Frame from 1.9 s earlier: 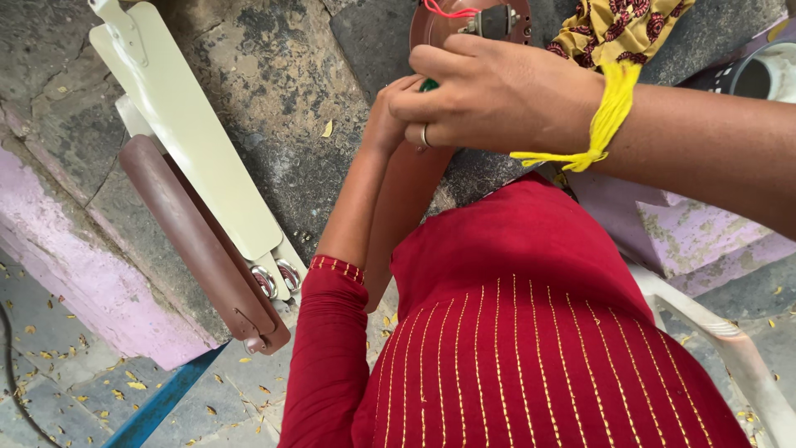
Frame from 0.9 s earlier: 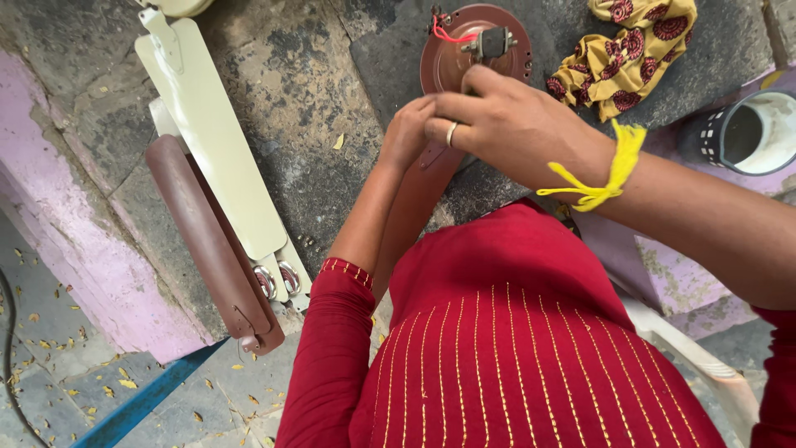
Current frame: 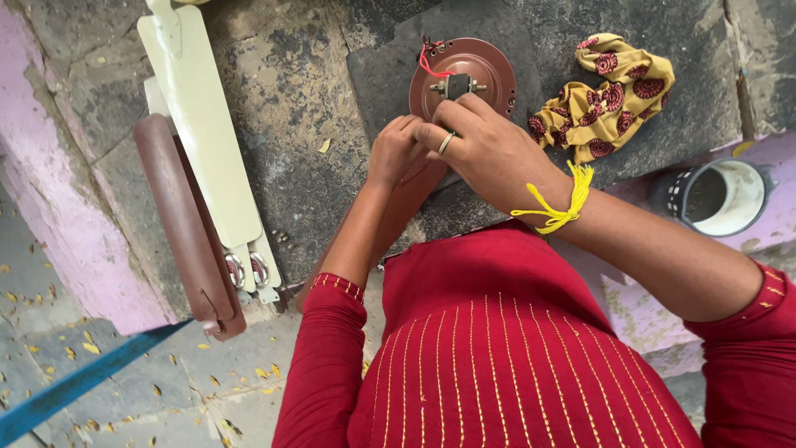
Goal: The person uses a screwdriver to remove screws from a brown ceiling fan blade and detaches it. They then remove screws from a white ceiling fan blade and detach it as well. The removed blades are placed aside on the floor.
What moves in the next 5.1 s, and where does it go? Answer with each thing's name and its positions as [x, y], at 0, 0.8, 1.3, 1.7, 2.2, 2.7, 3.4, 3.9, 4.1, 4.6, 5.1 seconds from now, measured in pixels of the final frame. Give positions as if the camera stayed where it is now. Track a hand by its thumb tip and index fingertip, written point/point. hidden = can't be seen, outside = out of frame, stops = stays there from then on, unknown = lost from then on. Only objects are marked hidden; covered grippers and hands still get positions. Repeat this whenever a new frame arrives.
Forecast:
green-handled screwdriver: [450, 134] [481, 131] [543, 150] [520, 159] [477, 180] [396, 220] [395, 264] [436, 256] [484, 240] [495, 225] [362, 230]
brown fan blade: [393, 219] [393, 219] [393, 219] [393, 219] [393, 219] [393, 219] [393, 219] [326, 262] [345, 256] [290, 285] [182, 236]
left hand: [431, 136]/[426, 128] [419, 143]/[414, 125] [431, 144]/[427, 134] [425, 136]/[423, 133] [335, 182]/[333, 180] [293, 226]/[287, 228] [307, 228]/[291, 229] [381, 264]/[353, 223] [366, 238]/[343, 223] [280, 260]/[281, 266] [174, 242]/[180, 252]
right hand: [436, 159]/[417, 132] [499, 145]/[475, 118] [567, 165]/[551, 135] [540, 177]/[532, 144] [501, 195]/[481, 169] [419, 226]/[400, 205] [416, 271]/[401, 255] [451, 265]/[445, 248] [498, 249]/[500, 229] [507, 234]/[499, 213] [383, 238]/[356, 220]

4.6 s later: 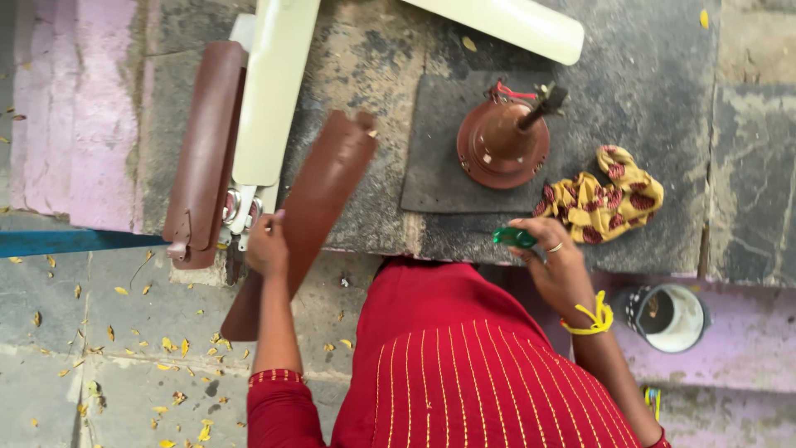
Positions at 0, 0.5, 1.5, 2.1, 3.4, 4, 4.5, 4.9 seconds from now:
green-handled screwdriver: [510, 236] [396, 195] [503, 211] [623, 228] [679, 215] [608, 165] [488, 94] [469, 78]
brown fan blade: [302, 221] [213, 154] stops
brown fan motor with downrod: [504, 141] [504, 141] [504, 141] [503, 142] [679, 154] [690, 156] stops
left hand: [279, 214]/[275, 222] [183, 158]/[181, 170] [343, 169]/[337, 155] [540, 128]/[539, 115] [762, 155]/[779, 136] [402, 170]/[399, 166] [332, 115]/[318, 108] outside
right hand: [515, 250]/[519, 225] [409, 212]/[400, 181] [504, 223]/[532, 215] [631, 237]/[659, 229] [672, 236]/[715, 228] [603, 167]/[618, 144] [485, 98]/[494, 80] [475, 81]/[476, 72]

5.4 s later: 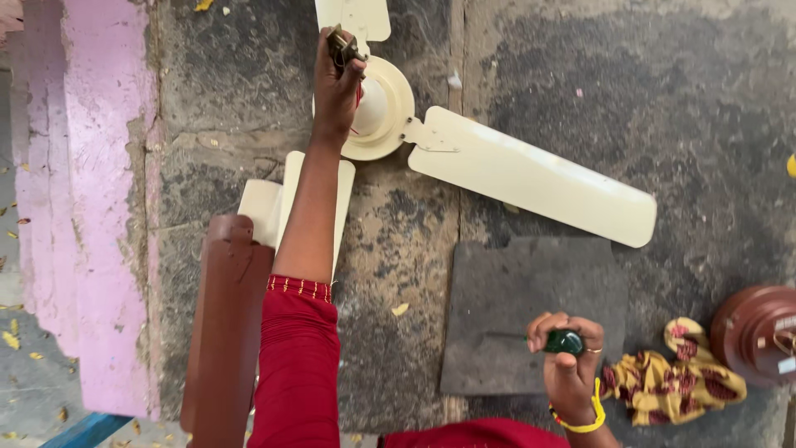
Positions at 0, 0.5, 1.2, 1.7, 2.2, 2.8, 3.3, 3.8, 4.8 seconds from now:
green-handled screwdriver: [557, 341] outside outside outside outside outside outside outside outside
white ceiling fan: [367, 108] [432, 236] [458, 322] [536, 386] [601, 384] [574, 368] stops
white fan blade: [333, 218] [369, 389] outside outside outside [407, 417] stops
left hand: [360, 61]/[350, 35] [434, 197]/[420, 158] [455, 310]/[440, 270] [553, 379]/[539, 337] [645, 364]/[624, 321] [472, 376]/[465, 341] [473, 389]/[483, 344] [472, 389]/[482, 343] [509, 348]/[514, 332]
right hand: [567, 360]/[563, 327] outside outside outside outside outside outside outside outside

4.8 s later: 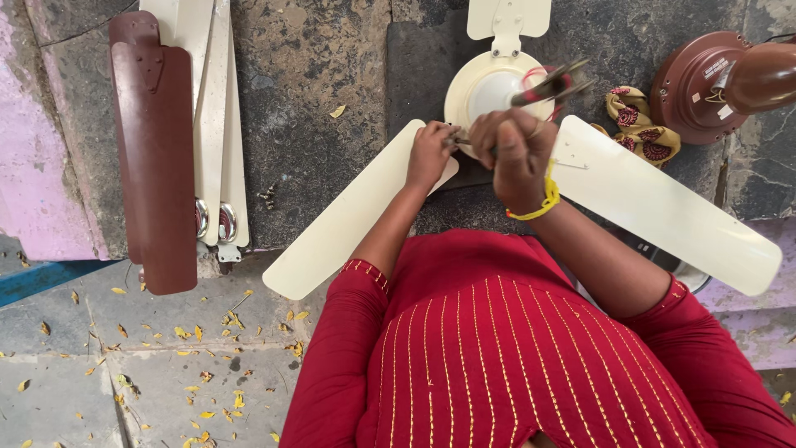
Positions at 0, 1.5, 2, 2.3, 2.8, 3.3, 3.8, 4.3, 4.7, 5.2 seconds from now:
green-handled screwdriver: [476, 144] hidden [487, 159] [498, 153] [500, 156] [520, 142] [512, 156] [529, 139] [563, 178] [537, 196]
left hand: [456, 144]/[459, 126] [457, 138]/[457, 129] [465, 141]/[465, 130] [469, 144]/[471, 133] [464, 144]/[465, 127] [476, 145]/[479, 132] [477, 143]/[470, 135] [478, 140]/[470, 130] [453, 142]/[465, 128] [450, 130]/[453, 129]
right hand: [508, 126]/[491, 152] [492, 182]/[452, 166] [479, 181]/[472, 146] [498, 168]/[479, 134] [494, 164]/[484, 146] [502, 179]/[490, 150] [505, 173]/[502, 131] [524, 153]/[514, 136] [580, 189]/[572, 179] [550, 205]/[543, 196]

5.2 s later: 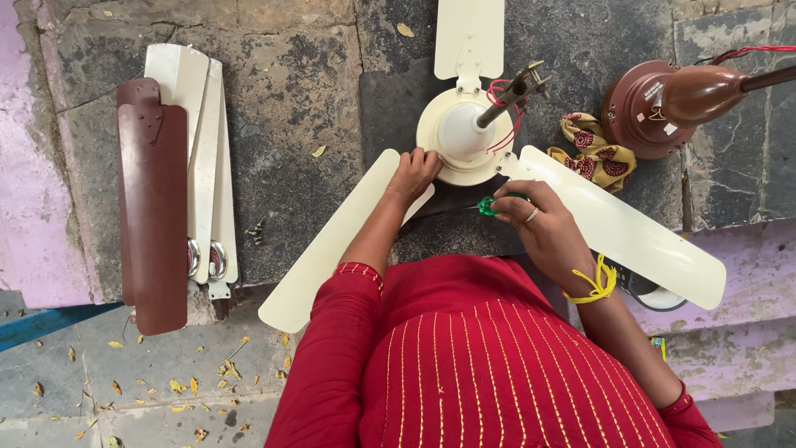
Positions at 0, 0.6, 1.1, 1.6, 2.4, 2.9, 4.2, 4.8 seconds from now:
green-handled screwdriver: [491, 207] [457, 209] [434, 205] [443, 195] [444, 189] [451, 193] [514, 210] [439, 201]
white fan blade: [341, 243] [341, 243] [341, 243] [341, 243] [341, 243] [341, 243] [335, 251] [152, 210]
left hand: [425, 162]/[427, 161] [332, 186]/[332, 184] [274, 185]/[270, 185] [267, 184]/[259, 180] [267, 225]/[268, 227] [233, 228]/[233, 226] [329, 224]/[325, 228] [130, 175]/[130, 169]
right hand: [505, 215]/[495, 206] [472, 221]/[462, 212] [454, 215]/[441, 206] [461, 208]/[452, 196] [459, 196]/[453, 187] [466, 198]/[460, 189] [516, 219]/[528, 195] [448, 215]/[439, 189]

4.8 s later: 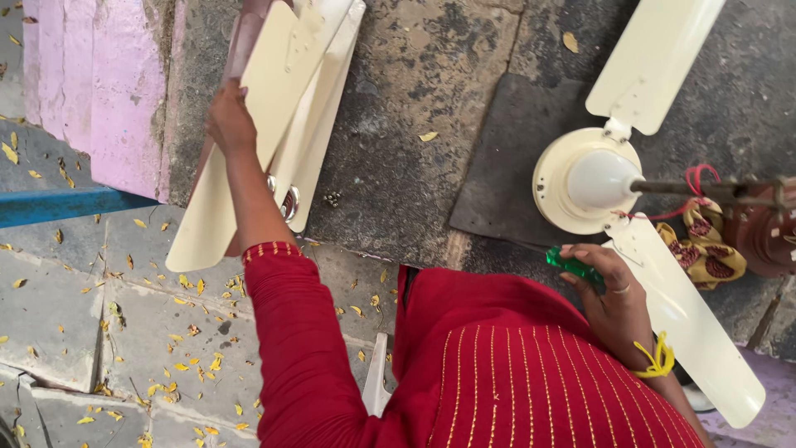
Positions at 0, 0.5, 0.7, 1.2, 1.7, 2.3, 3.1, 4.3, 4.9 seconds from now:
green-handled screwdriver: [567, 263] [547, 241] [560, 244] [602, 302] outside outside outside outside outside
white fan blade: [249, 137] [268, 133] stops
left hand: [235, 90]/[236, 83] [251, 111]/[240, 80] [288, 97]/[281, 69] [507, 224]/[514, 214] [561, 257]/[573, 246] [575, 254]/[588, 219] [576, 255]/[591, 220] [593, 229]/[623, 194] [584, 228]/[614, 192]
right hand: [566, 277]/[577, 255] [545, 260]/[556, 230] [554, 253]/[569, 241] [649, 329]/[619, 342] outside outside outside outside outside

